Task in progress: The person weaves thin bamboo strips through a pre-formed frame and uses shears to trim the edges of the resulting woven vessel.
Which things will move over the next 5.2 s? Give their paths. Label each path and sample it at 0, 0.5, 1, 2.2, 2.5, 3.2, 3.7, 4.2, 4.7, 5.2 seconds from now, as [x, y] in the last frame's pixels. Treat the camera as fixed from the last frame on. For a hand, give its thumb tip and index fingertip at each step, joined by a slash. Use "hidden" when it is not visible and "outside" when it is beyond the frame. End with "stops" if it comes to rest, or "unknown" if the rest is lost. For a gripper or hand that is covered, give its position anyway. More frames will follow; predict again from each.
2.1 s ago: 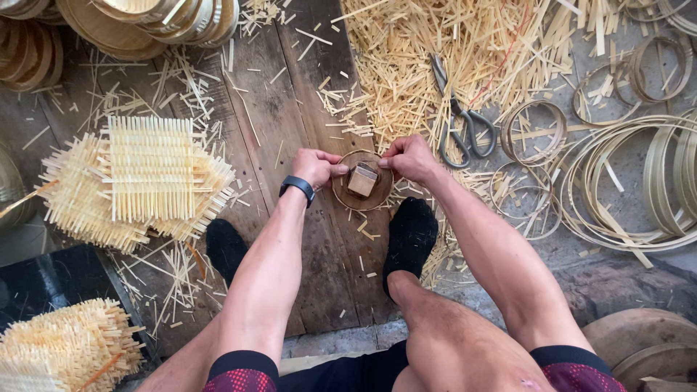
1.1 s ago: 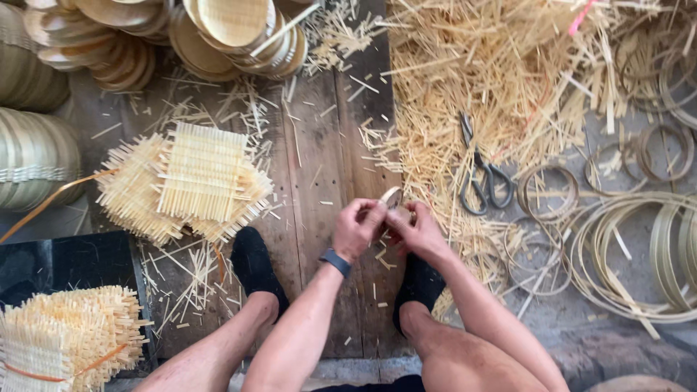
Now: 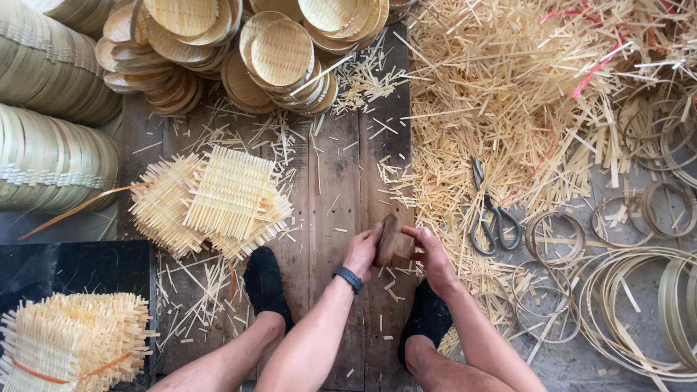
round wooden mold with block handle: [393, 243] [382, 233] [383, 227] hidden hidden hidden hidden hidden hidden hidden
woven bamboo mat: [230, 193] [235, 190] [243, 184] [379, 227] [378, 227] [384, 217] [377, 217] [354, 247] stops
thin bamboo ring: [555, 237] [555, 237] [555, 237] [555, 237] [555, 237] [572, 227] [565, 230] [429, 306] [360, 226] [364, 255]
left hand: [382, 225]/[385, 230] [227, 217]/[203, 206] [209, 211]/[205, 208] [360, 231]/[353, 222] [361, 228]/[337, 210] [389, 254]/[395, 230] [423, 222]/[411, 197] [394, 179]/[402, 232] [327, 171]/[350, 181] [360, 197]/[363, 211]
right hand: [423, 232]/[404, 228] [400, 245]/[396, 248] [401, 242]/[398, 248] [406, 232]/[413, 225] [406, 232]/[413, 228] [573, 244]/[585, 241] [582, 220]/[584, 215] [428, 234]/[427, 230] [378, 192]/[382, 188] [393, 198]/[386, 218]

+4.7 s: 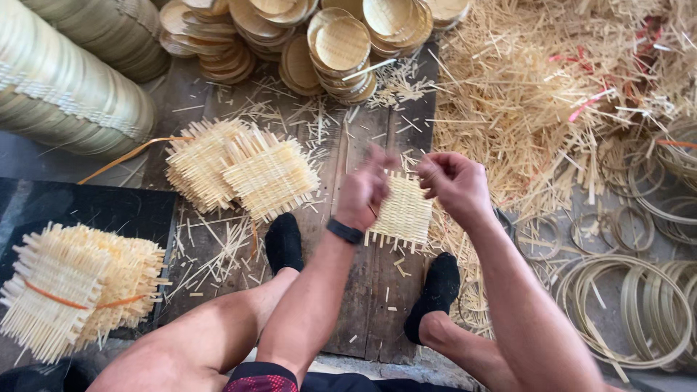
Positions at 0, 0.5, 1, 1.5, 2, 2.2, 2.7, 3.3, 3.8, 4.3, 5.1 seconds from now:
thin bamboo ring: [405, 196] [401, 225] [404, 227] [403, 233] [408, 233] [414, 230] [420, 201] [415, 189] [351, 161] [382, 178] [385, 182]
left hand: [374, 151]/[390, 165] [396, 180]/[395, 194] [391, 180]/[386, 189] [403, 197]/[400, 209] [393, 183]/[403, 208] [388, 180]/[397, 207] [391, 181]/[413, 199] [400, 210]/[408, 199] [301, 155]/[313, 157] [336, 159]/[344, 164] [339, 161]/[350, 167]
right hand: [419, 173]/[418, 174] [426, 183]/[417, 200] [422, 186]/[428, 212] [418, 200]/[423, 223] [426, 201]/[437, 228] [435, 203]/[439, 227] [402, 212]/[420, 210] [451, 197]/[448, 211] [454, 243]/[460, 254] [410, 200]/[422, 168] [410, 209]/[412, 207]

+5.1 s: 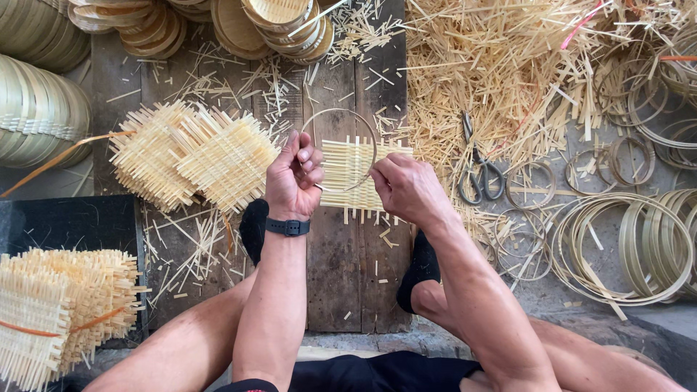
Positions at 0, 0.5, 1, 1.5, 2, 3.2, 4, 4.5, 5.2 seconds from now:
woven bamboo mat: [359, 176] [359, 176] [359, 176] [359, 176] [359, 176] [359, 176] [359, 176] [359, 176] [383, 177]
thin bamboo ring: [338, 150] [337, 148] [339, 150] [351, 163] [371, 176] [374, 174] [374, 179] [371, 181] [380, 184]
left hand: [289, 134]/[302, 139] [289, 137]/[299, 141] [292, 138]/[301, 143] [305, 142]/[319, 151] [341, 142]/[339, 162] [349, 169]/[344, 165] [349, 174]/[345, 168] [345, 180]/[342, 175] [380, 153]/[379, 154]
right hand: [373, 175]/[377, 172] [379, 173]/[376, 174] [382, 176]/[382, 177] [524, 55]/[533, 42] [394, 141]/[404, 162] [401, 174]/[403, 171] [398, 176]/[403, 172] [397, 178]/[402, 173] [371, 206]/[371, 216]

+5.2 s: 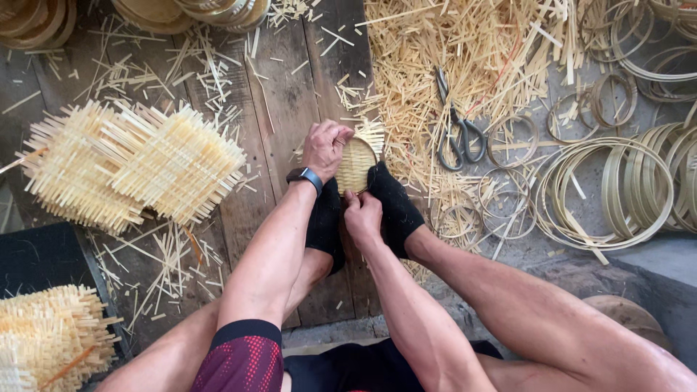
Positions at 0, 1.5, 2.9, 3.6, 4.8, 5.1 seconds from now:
round wooden mold with block handle: hidden [350, 164] [348, 142] stops
woven bamboo mat: [355, 161] [339, 165] [340, 146] stops
metal shears: [454, 123] [450, 121] [438, 161] [407, 146] [409, 133] [390, 135]
left hand: [348, 129]/[349, 129] [356, 190]/[361, 168] [355, 154]/[347, 119] [365, 153]/[349, 124] [361, 155]/[355, 130] [358, 154]/[352, 131]
right hand: [348, 188]/[350, 197] [446, 153]/[464, 135] [429, 181]/[448, 185] [417, 155]/[435, 147] [421, 139]/[436, 135] [405, 150]/[423, 133]

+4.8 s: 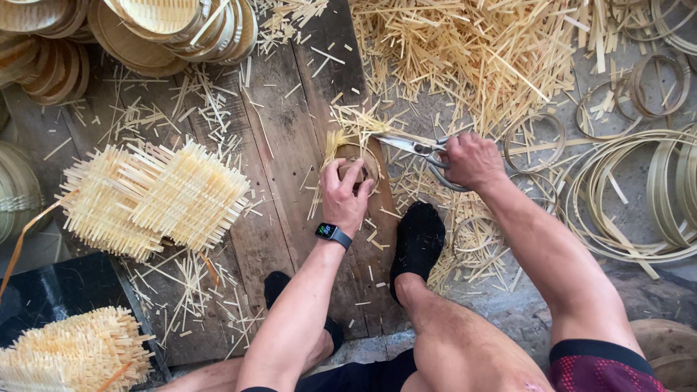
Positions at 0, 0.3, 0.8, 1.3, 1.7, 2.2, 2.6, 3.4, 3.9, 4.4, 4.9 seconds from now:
round wooden mold with block handle: [353, 170] [357, 169] [357, 174] [355, 175] [353, 172] [355, 177] [353, 175] [357, 179] [363, 191] [363, 191] [365, 184]
woven bamboo mat: [348, 167] [353, 167] [354, 171] [353, 172] [352, 173] [354, 176] [353, 175] [355, 179] [363, 188] [366, 195] [366, 188]
metal shears: [425, 152] [402, 158] [406, 156] [404, 156] [398, 158] [401, 160] [394, 160] [411, 157] [446, 122] stops
left hand: [370, 185]/[361, 161] [368, 183]/[359, 161] [364, 187]/[354, 160] [352, 191]/[356, 163] [356, 187]/[360, 165] [346, 189]/[359, 162] [359, 185]/[364, 166] [351, 189]/[368, 184] [345, 173]/[333, 160] [347, 182]/[341, 176] [343, 196]/[349, 193]
right hand: [439, 156]/[457, 150] [421, 170]/[440, 150] [429, 160]/[442, 152] [432, 155]/[445, 149] [420, 170]/[440, 148] [424, 161]/[437, 150] [409, 174]/[435, 150] [436, 160]/[451, 152] [403, 170]/[411, 155] [385, 174]/[390, 176] [389, 193]/[391, 195]

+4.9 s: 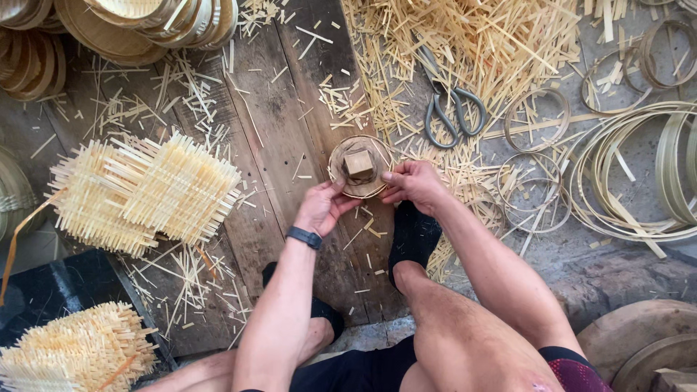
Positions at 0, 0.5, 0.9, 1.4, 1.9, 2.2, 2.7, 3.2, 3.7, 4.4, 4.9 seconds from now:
round wooden mold with block handle: [359, 166] [361, 168] [369, 184] [377, 177] [339, 171] [336, 169] [336, 167] hidden hidden hidden hidden
woven bamboo mat: [360, 170] [352, 166] [352, 173] outside stops
woven bamboo mat: [181, 187] [181, 187] [181, 187] [181, 187] [181, 187] [179, 190] [177, 188] [304, 164] [334, 168] [346, 150] [346, 150]
thin bamboo ring: [537, 120] [537, 120] [537, 120] [537, 120] [537, 120] [537, 120] [537, 120] [537, 120] [537, 120] [550, 103] [547, 148]
left hand: [338, 178]/[345, 175] [343, 176]/[338, 168] [330, 151]/[338, 162] [222, 85]/[245, 95] [290, 173]/[278, 167] [177, 217]/[158, 218] [159, 232]/[156, 231] [266, 180]/[260, 171] [313, 179]/[299, 169] [284, 168]/[262, 161] [278, 157]/[264, 152]
right hand: [385, 174]/[387, 176] [383, 167]/[395, 162] [371, 176]/[375, 172] [394, 167]/[384, 167] [365, 171]/[363, 163] [370, 171]/[368, 177] [370, 172]/[368, 180] [385, 156]/[377, 156] [366, 170]/[373, 156] [566, 125]/[575, 116] [559, 110]/[562, 107]

